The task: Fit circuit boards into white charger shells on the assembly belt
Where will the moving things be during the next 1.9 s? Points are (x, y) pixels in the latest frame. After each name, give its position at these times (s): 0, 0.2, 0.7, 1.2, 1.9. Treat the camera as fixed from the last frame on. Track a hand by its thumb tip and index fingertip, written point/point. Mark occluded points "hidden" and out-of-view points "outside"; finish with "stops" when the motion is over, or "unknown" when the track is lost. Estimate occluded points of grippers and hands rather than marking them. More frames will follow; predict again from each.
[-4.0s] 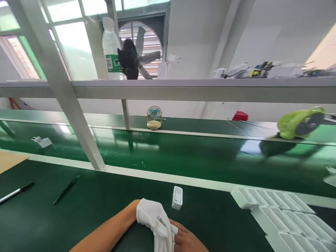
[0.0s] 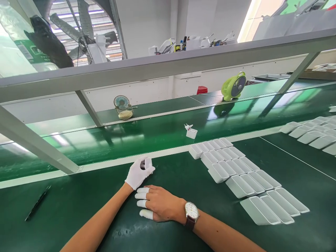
left hand: (151, 167)/(147, 156) (151, 169)/(149, 155) (153, 174)/(152, 161) (150, 170)/(150, 155) (127, 153)/(130, 156)
right hand: (140, 212)/(141, 206) (140, 212)/(141, 206) (140, 211)/(139, 204) (141, 211)/(138, 204) (141, 203)/(133, 203)

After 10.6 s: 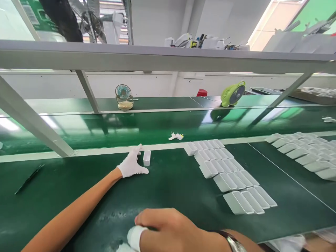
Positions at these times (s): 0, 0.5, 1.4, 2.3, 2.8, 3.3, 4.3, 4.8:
white charger shell: (147, 157) (132, 164) (135, 164) (135, 168) (134, 173) (134, 175) (137, 175) (135, 182)
circuit board with white plug: (177, 137) (177, 137) (143, 131) (142, 165) (133, 169) (132, 171) (134, 174) (129, 170)
left hand: (145, 169)/(141, 145) (135, 172)/(134, 157) (136, 171)/(137, 156) (136, 176)/(136, 159) (138, 177)/(135, 163) (138, 178)/(137, 165) (138, 179)/(141, 170) (135, 176)/(139, 170)
right hand: outside (150, 143)/(159, 146) (147, 136)/(149, 128) (154, 169)/(146, 156) (149, 177)/(140, 165) (148, 178)/(138, 165) (141, 184)/(142, 163) (144, 180)/(134, 173)

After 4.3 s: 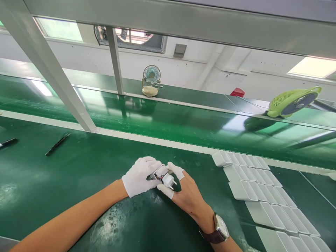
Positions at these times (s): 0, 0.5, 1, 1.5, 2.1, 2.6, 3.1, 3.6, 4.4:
white charger shell: (159, 173) (155, 181) (158, 172) (158, 172) (158, 171) (157, 172) (157, 172) (155, 170) (161, 171)
circuit board with white plug: (166, 178) (157, 171) (157, 163) (152, 170) (151, 170) (151, 171) (151, 172) (151, 170) hidden
left hand: (157, 176)/(163, 168) (155, 173)/(160, 166) (151, 166)/(154, 149) (153, 168)/(153, 164) (152, 166)/(142, 175) (152, 167)/(142, 175) (153, 167)/(143, 175) (154, 169)/(145, 173) (161, 179)/(160, 160)
right hand: (162, 183)/(166, 161) (163, 179)/(156, 169) (165, 177)/(156, 169) (161, 176)/(153, 168) (158, 175)/(154, 165) (159, 177)/(162, 171) (160, 178)/(158, 166) (159, 176)/(154, 170) (164, 166)/(155, 164)

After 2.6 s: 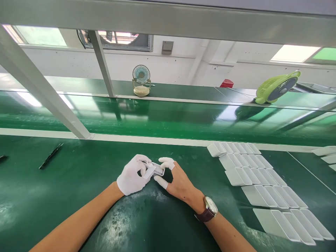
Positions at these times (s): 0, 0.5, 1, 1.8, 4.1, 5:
white charger shell: (157, 170) (157, 171) (155, 169) (161, 169) (110, 118) (110, 118)
circuit board with white plug: (150, 171) (150, 171) (150, 170) hidden (106, 115) (106, 115)
white charger shell: (214, 149) (214, 149) (214, 149) (214, 149) (214, 149) (159, 149)
left hand: (150, 166)/(141, 175) (151, 167)/(142, 176) (152, 168)/(144, 173) (160, 177)/(156, 158) (225, 160)/(217, 136) (158, 157)/(160, 140)
right hand: (158, 176)/(160, 169) (159, 176)/(155, 165) (158, 175)/(152, 169) (161, 165)/(153, 163) (169, 163)/(164, 159) (171, 163)/(169, 159)

